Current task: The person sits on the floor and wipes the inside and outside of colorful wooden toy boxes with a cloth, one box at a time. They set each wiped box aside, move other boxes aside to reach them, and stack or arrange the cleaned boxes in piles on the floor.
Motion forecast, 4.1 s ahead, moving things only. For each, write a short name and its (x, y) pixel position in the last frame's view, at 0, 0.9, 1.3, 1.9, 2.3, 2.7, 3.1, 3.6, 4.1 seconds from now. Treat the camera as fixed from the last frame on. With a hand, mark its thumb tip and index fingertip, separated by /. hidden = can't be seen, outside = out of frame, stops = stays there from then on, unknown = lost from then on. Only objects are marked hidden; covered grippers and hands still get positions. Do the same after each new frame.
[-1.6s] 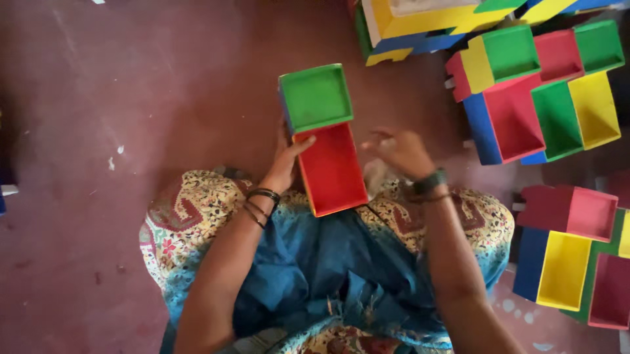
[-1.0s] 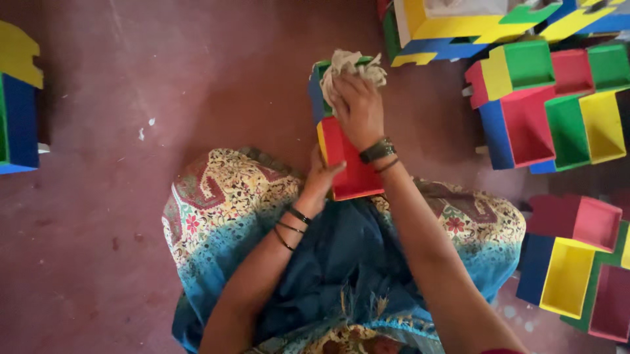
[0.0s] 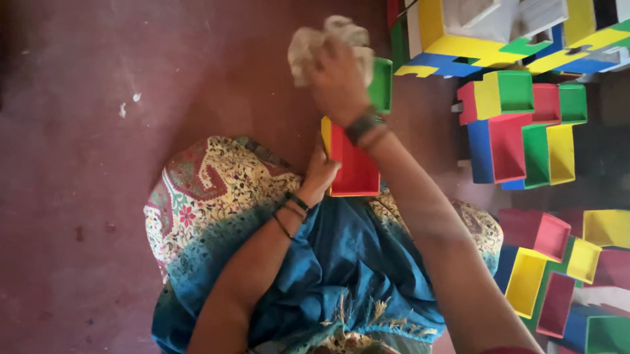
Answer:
beige wiping cloth: (325, 49) (341, 55) (371, 56) (374, 188) (304, 109) (314, 128) (324, 174) (382, 175) (383, 135)
wooden toy box with green top, red bed and yellow sides: (355, 133) (357, 128) (354, 130) (342, 118) (344, 110) (346, 110) (345, 112) (355, 115) (373, 111)
left hand: (340, 160)/(335, 126) (344, 156)/(322, 123) (337, 163)/(321, 126) (329, 147)/(321, 120) (281, 150)/(287, 143) (265, 150)/(298, 140) (260, 141)/(286, 132) (309, 153)/(289, 130) (350, 175)/(324, 133)
right hand: (314, 77)/(305, 62) (339, 45)/(329, 36) (379, 59)/(387, 50) (380, 172)/(379, 168) (295, 109)/(298, 99) (300, 171)/(297, 163) (335, 205)/(324, 193) (404, 171)/(404, 162) (360, 156)/(372, 129)

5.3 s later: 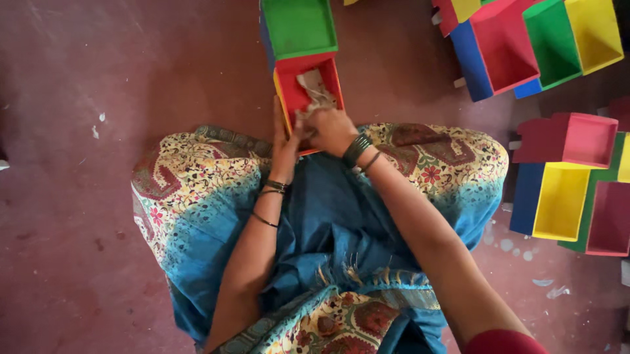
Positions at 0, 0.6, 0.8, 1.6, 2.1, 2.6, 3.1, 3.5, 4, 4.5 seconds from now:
beige wiping cloth: (316, 93) (315, 99) (309, 101) (305, 99) (354, 184) (396, 206) (412, 155) (441, 146) stops
wooden toy box with green top, red bed and yellow sides: (304, 69) (298, 71) (298, 71) (298, 68) (303, 66) (347, 67) (388, 55) (394, 35) (400, 36) (442, 54)
wooden toy box with yellow top, red bed and green sides: (608, 199) (608, 199) (608, 199) (608, 199) (608, 199) (608, 199) (608, 199) (608, 199) (608, 199) (586, 177)
wooden toy box with red top, yellow bed and blue sides: (563, 175) (563, 175) (563, 175) (563, 175) (563, 175) (563, 175) (563, 175) (563, 175) (563, 175) (517, 157)
left hand: (298, 120)/(277, 98) (287, 109)/(290, 100) (278, 106)/(292, 100) (289, 101)/(297, 96) (297, 94)/(300, 93) (340, 105)/(342, 105) (386, 72)/(374, 90) (393, 63)/(388, 69) (412, 95)/(378, 80) unknown
right hand: (307, 130)/(311, 124) (306, 137)/(304, 124) (292, 130)/(287, 115) (298, 128)/(296, 108) (378, 157)/(366, 161) (424, 180)/(410, 182) (413, 152)/(422, 141) (429, 163)/(430, 157) (504, 181)/(504, 176) (527, 189)/(543, 189)

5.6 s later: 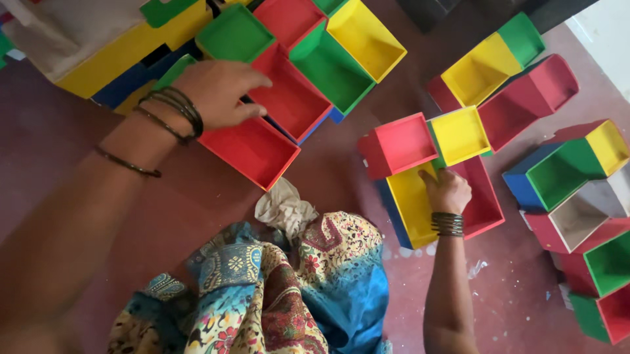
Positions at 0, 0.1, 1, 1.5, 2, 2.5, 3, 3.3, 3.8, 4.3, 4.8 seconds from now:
wooden toy box with yellow top, red bed and green sides: (467, 167) (475, 166) (379, 210) (359, 210) (365, 213) (356, 186) (425, 159) (420, 158) (429, 162) (437, 167) (444, 176)
wooden toy box with red top, yellow bed and blue sides: (406, 177) (412, 176) (335, 276) (331, 285) (341, 284) (335, 278) (332, 283) stops
left hand: (262, 115)/(266, 85) (263, 107)/(267, 79) (299, 202)/(314, 174) (288, 222)/(289, 164) (292, 224)/(291, 160) (289, 260)/(302, 182) (280, 275)/(318, 242) (278, 276)/(315, 244) stops
right hand: (420, 172)/(439, 181) (427, 171)/(447, 179) (353, 240)/(356, 232) (318, 254)/(350, 224) (273, 204)/(304, 209) (366, 187)/(379, 195) (480, 154)/(474, 156) (472, 149)/(463, 142) (484, 158)/(472, 152) (485, 167)/(514, 129) (448, 162)/(467, 174)

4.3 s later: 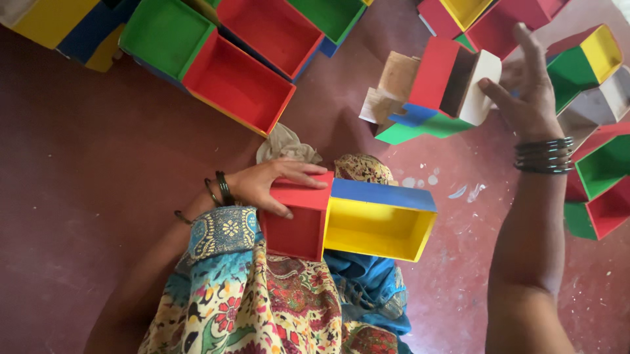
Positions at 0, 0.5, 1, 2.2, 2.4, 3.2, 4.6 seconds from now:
wooden toy box with yellow top, red bed and green sides: (435, 93) (444, 105) (438, 102) outside outside outside outside
wooden toy box with red top, yellow bed and blue sides: (345, 218) (343, 218) (348, 218) (351, 221) (351, 219) (350, 222) (377, 96)
left hand: (288, 221)/(322, 185) (286, 221)/(320, 187) (292, 219)/(326, 187) (300, 225)/(333, 179) (302, 229)/(334, 188) (299, 231)/(333, 192) (315, 143)/(382, 73)
right hand: (483, 87)/(512, 41) (445, 88)/(464, 99) (446, 93)/(478, 81) outside outside outside (492, 100)/(423, 91)

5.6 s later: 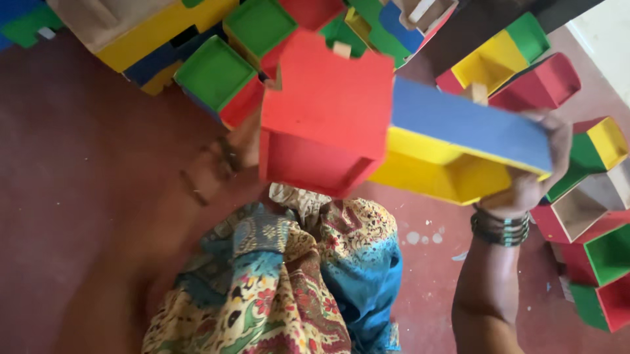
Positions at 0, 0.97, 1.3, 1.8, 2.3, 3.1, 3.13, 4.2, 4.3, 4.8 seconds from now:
wooden toy box with red top, yellow bed and blue sides: (394, 128) (286, 81) (338, 53) (375, 24) (364, 21) (370, 35) stops
wooden toy box with red top, red bed and green sides: (537, 87) (537, 87) (537, 87) (537, 87) (537, 87) (537, 87) (537, 87) (525, 100) (523, 101) (554, 174)
left hand: (263, 69)/(294, 51) (281, 47)/(295, 22) (278, 24)/(273, 2) (386, 35)/outside (379, 34)/outside (372, 41)/outside (372, 41)/outside (361, 79)/(375, 72) (351, 94)/(367, 93) (407, 186)/(441, 126)
right hand: (520, 158)/(524, 122) (436, 15)/(425, 21) (344, 123)/(432, 38) (419, 66)/(413, 51) (405, 63)/(393, 62) (399, 66)/(389, 67) (399, 66)/(389, 67) (473, 132)/(478, 123) (482, 133)/(486, 124) (570, 186)/(559, 168)

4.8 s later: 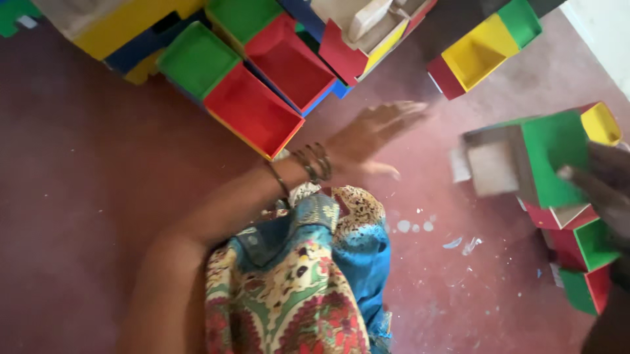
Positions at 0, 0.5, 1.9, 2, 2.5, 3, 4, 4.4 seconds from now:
wooden toy box with red top, red bed and green sides: (541, 159) (431, 151) (282, 28) (281, 28) (288, 36) (293, 36) stops
wooden toy box with green top, yellow bed and red sides: (484, 49) (484, 49) (484, 49) (484, 49) (484, 49) (484, 49) (493, 48) (513, 127)
left hand: (396, 174)/(428, 112) (355, 158)/(371, 99) (269, 24)/(275, 38) (269, 22)/(276, 34) (265, 24)/(275, 38) (266, 59)/(269, 49) (257, 19)/outside (404, 157)/(432, 64)
right hand: (560, 172)/(549, 154) (578, 114)/(550, 70) (347, 95)/(356, 76) (342, 95)/(353, 77) (336, 98)/(350, 79) (325, 109)/(345, 86) (483, 61)/(493, 49) (577, 83)/(566, 83)

